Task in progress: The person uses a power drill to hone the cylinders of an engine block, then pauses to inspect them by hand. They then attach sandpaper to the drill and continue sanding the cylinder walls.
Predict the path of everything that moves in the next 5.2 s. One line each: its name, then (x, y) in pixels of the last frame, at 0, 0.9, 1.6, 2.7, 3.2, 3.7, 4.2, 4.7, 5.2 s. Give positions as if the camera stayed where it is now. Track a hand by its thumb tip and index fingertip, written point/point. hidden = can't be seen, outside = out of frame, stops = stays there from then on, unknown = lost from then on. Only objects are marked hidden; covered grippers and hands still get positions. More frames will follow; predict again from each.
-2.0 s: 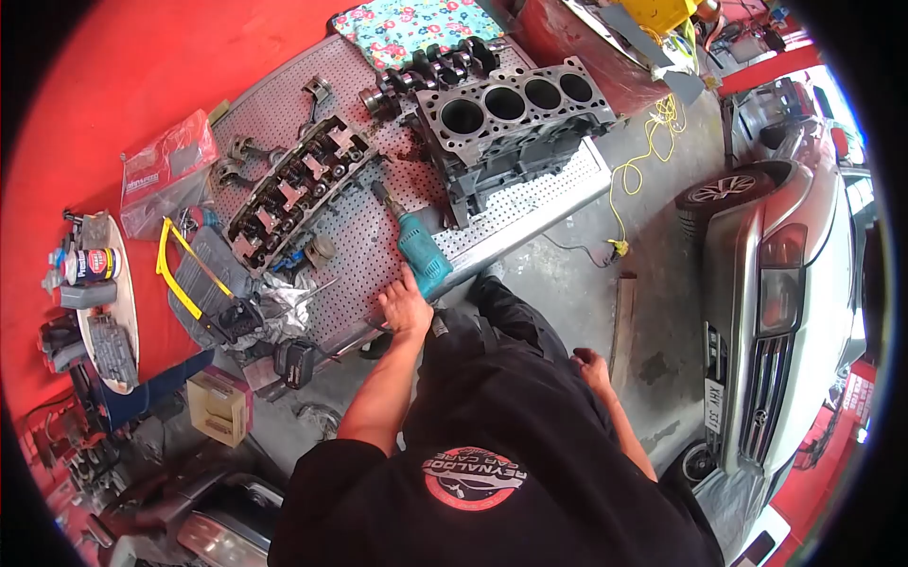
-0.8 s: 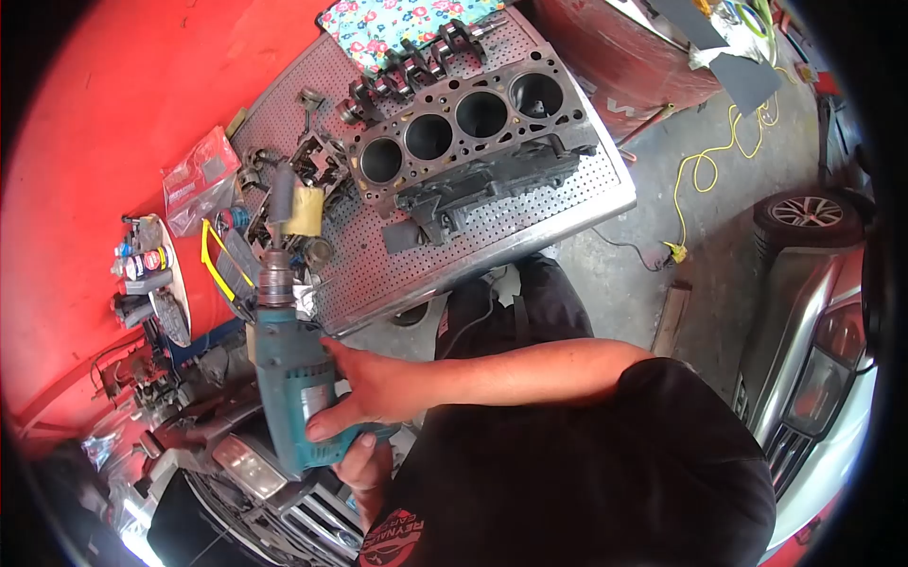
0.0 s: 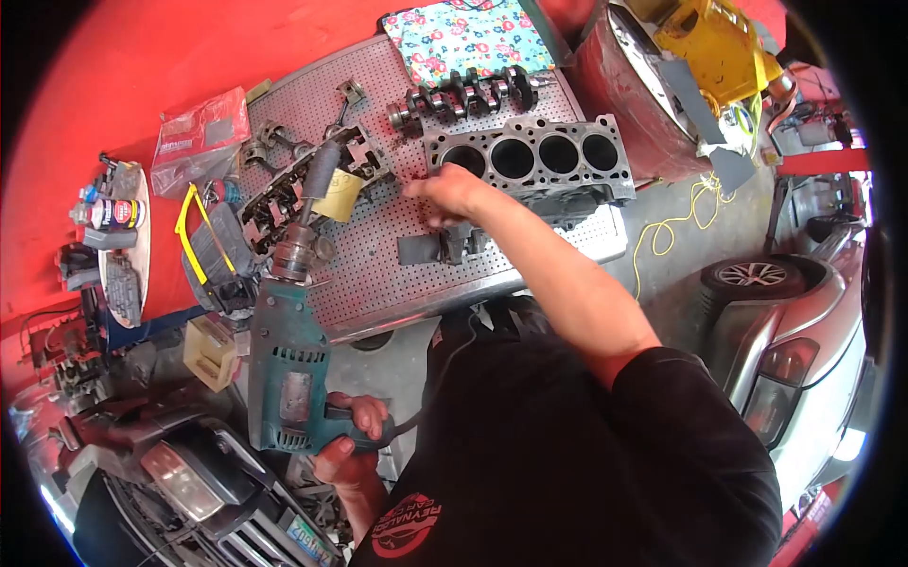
teal power drill with sanding attachment: (288, 354) (295, 316) (420, 260) (382, 243) (468, 179) (498, 137) (501, 129) (504, 128) (511, 121)
left hand: (345, 449)/(342, 392) (334, 415)/(336, 358) (423, 397)/(450, 334) (371, 348)/(390, 296) (442, 295)/(430, 239) (478, 213)/(474, 199) (484, 188)/(483, 178) (490, 182)/(485, 176) (503, 173)/(496, 167)
right hand: (400, 189)/(420, 195) (458, 249)/(462, 239) (576, 158)/(546, 144) (481, 288)/(480, 236) (470, 186)/(477, 142) (500, 139)/(510, 93) (503, 128)/(512, 85) (507, 128)/(518, 84) (513, 121)/(528, 81)

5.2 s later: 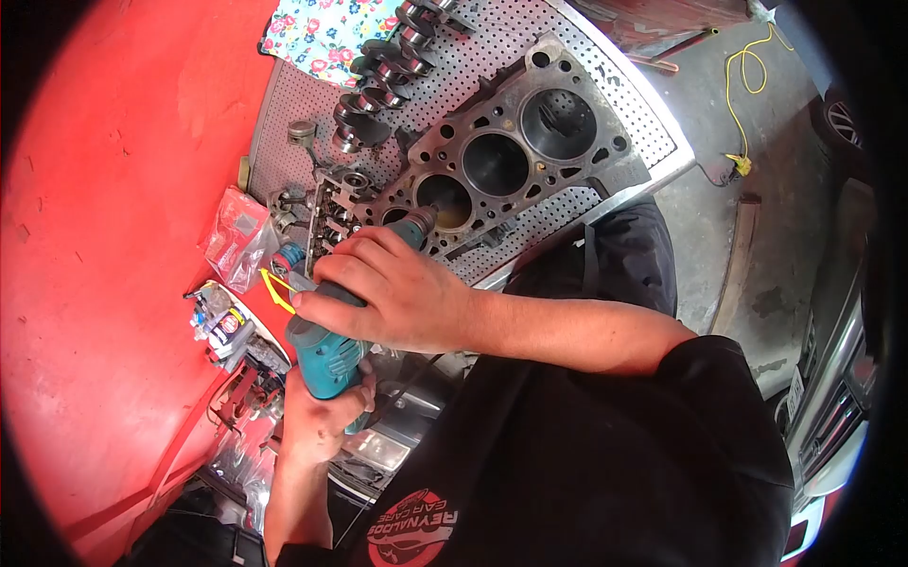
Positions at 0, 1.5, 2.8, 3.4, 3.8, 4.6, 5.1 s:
teal power drill with sanding attachment: (349, 298) (361, 294) (361, 314) (370, 301) (372, 302) (360, 303) (370, 296)
left hand: (363, 393)/(364, 367) (379, 375)/(380, 360) (377, 398)/(371, 365) (384, 381)/(388, 359) (386, 379)/(390, 361) (372, 387)/(376, 365) (386, 375)/(390, 357)
right hand: (344, 315)/(302, 303) (363, 303)/(317, 291) (361, 337)/(321, 316) (373, 320)/(338, 293) (373, 325)/(336, 300) (357, 321)/(321, 294) (370, 312)/(334, 283)

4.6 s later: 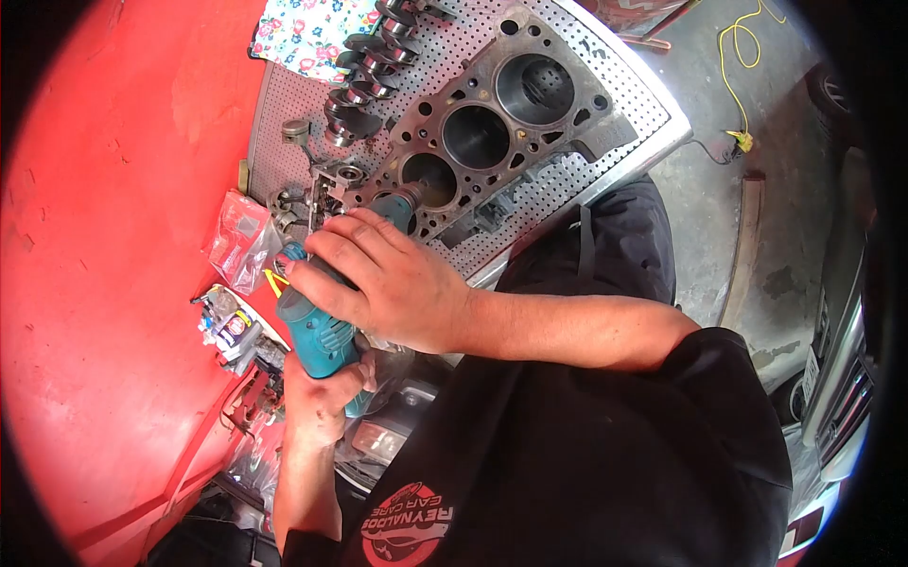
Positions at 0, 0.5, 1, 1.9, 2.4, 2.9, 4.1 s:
teal power drill with sanding attachment: (340, 281) (351, 274) (363, 257) (396, 219) (391, 221) (392, 213) (339, 289)
left hand: (358, 369)/(362, 347) (372, 357)/(376, 338) (380, 338)/(384, 326) (408, 289)/(412, 284) (407, 279)/(408, 279) (406, 280)/(407, 275) (368, 375)/(367, 363)
right hand: (337, 299)/(297, 270) (351, 290)/(311, 259) (367, 271)/(325, 238) (510, 260)/(486, 233) (372, 291)/(343, 191) (392, 233)/(345, 192) (342, 305)/(288, 277)

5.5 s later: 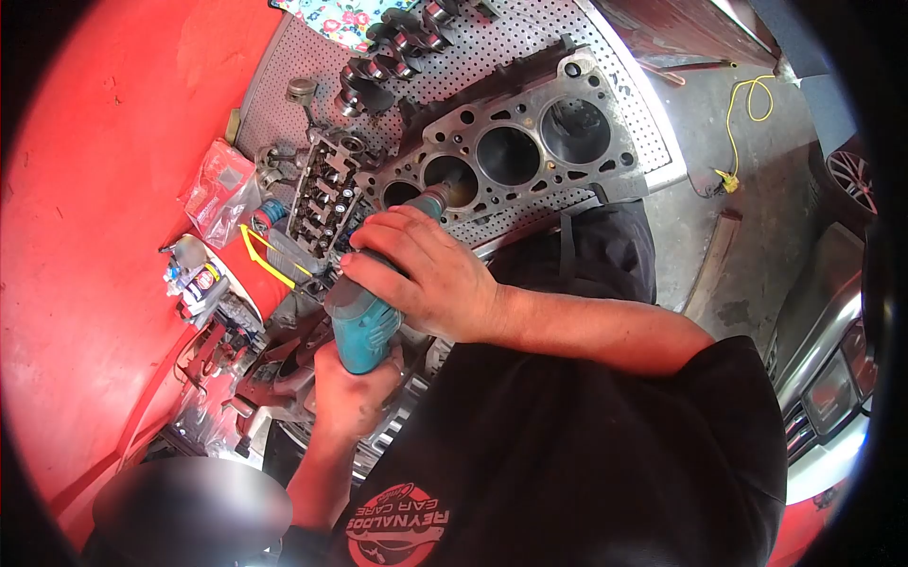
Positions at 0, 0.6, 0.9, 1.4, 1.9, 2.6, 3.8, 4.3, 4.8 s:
teal power drill with sanding attachment: (380, 278) (388, 258) (397, 243) (417, 216) (417, 210) (402, 242) (390, 277) (388, 285) (392, 286)
left hand: (396, 353)/(396, 344) (404, 333)/(403, 328) (413, 316)/(413, 313) (429, 277)/(430, 274) (434, 274)/(434, 266) (412, 312)/(418, 305) (406, 355)/(408, 334) (405, 369)/(403, 340) (414, 362)/(396, 324)
right hand: (386, 289)/(347, 261) (396, 272)/(358, 242) (404, 261)/(369, 221) (430, 225)/(403, 179) (444, 227)/(414, 173) (404, 262)/(369, 234) (382, 300)/(348, 284) (376, 315)/(345, 305) (381, 324)/(352, 308)

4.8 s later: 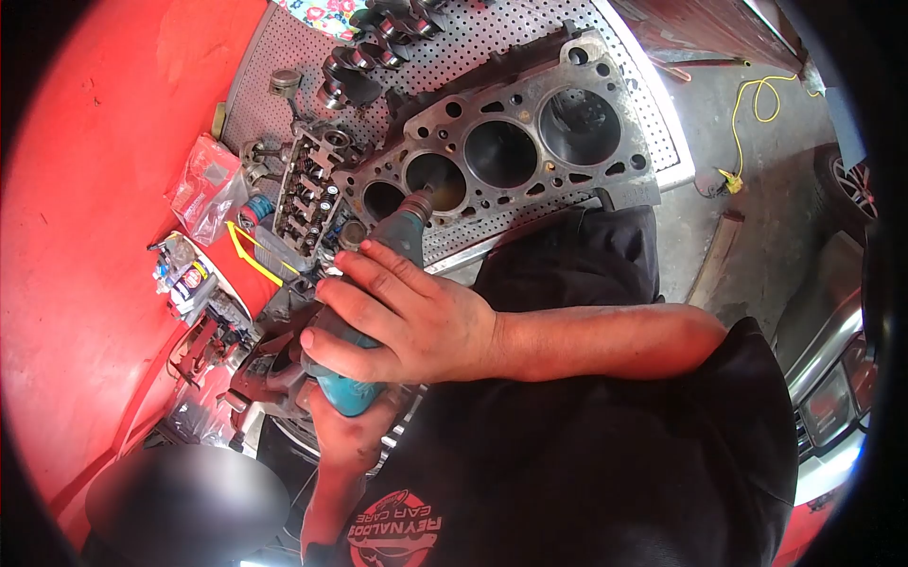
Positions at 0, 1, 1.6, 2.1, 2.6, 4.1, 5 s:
teal power drill with sanding attachment: (366, 305) (366, 301) (356, 308) (356, 302) (354, 298) (389, 240) (398, 218)
left hand: (392, 386)/(373, 343) (399, 385)/(375, 343) (386, 401)/(360, 349) (381, 394)/(366, 350) (378, 390)/(366, 352) (406, 311)/(409, 312) (418, 286)/(418, 281)
right hand: (352, 350)/(316, 338) (353, 347)/(314, 332) (340, 351)/(298, 347) (339, 342)/(299, 337) (336, 337)/(294, 332) (391, 257)/(346, 226) (405, 221)/(371, 197)

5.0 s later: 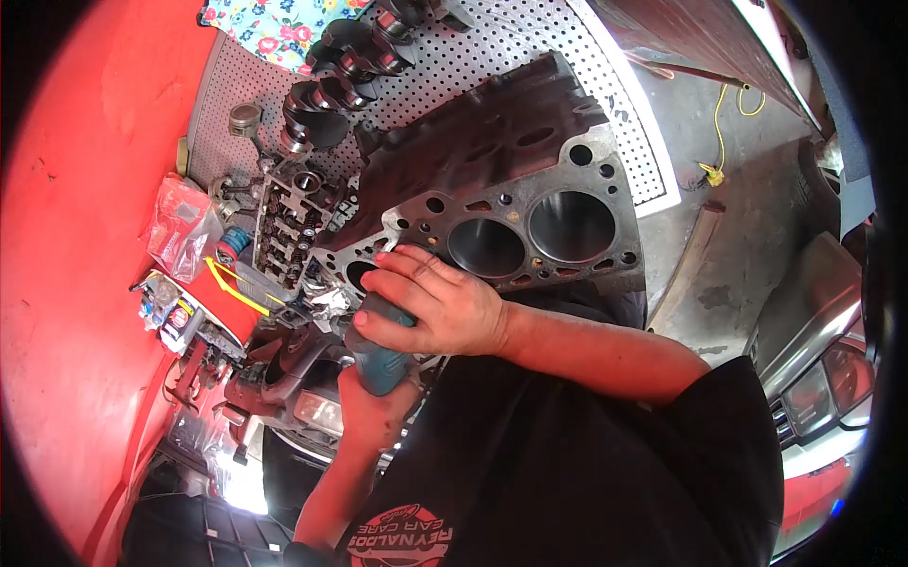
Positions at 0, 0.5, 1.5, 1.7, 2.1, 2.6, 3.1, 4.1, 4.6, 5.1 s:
teal power drill with sanding attachment: (387, 315) (379, 347) (366, 401) (367, 398) (369, 392) (365, 403) (366, 405) (368, 388) (360, 411) (365, 400)
left hand: (413, 371)/(412, 365) (408, 402)/(399, 384) (398, 456)/(392, 440) (399, 453)/(393, 436) (402, 453)/(395, 431) (399, 460)/(378, 426) (399, 467)/(371, 423) (399, 447)/(395, 427) (397, 473)/(374, 435) (398, 465)/(386, 438)
right hand: (395, 320)/(361, 316) (381, 371)/(340, 375) (365, 441)/(329, 454) (365, 437)/(332, 451) (367, 423)/(334, 443) (364, 446)/(329, 459) (365, 450)/(331, 461) (369, 416)/(334, 435) (359, 448)/(326, 469) (361, 435)/(329, 455)

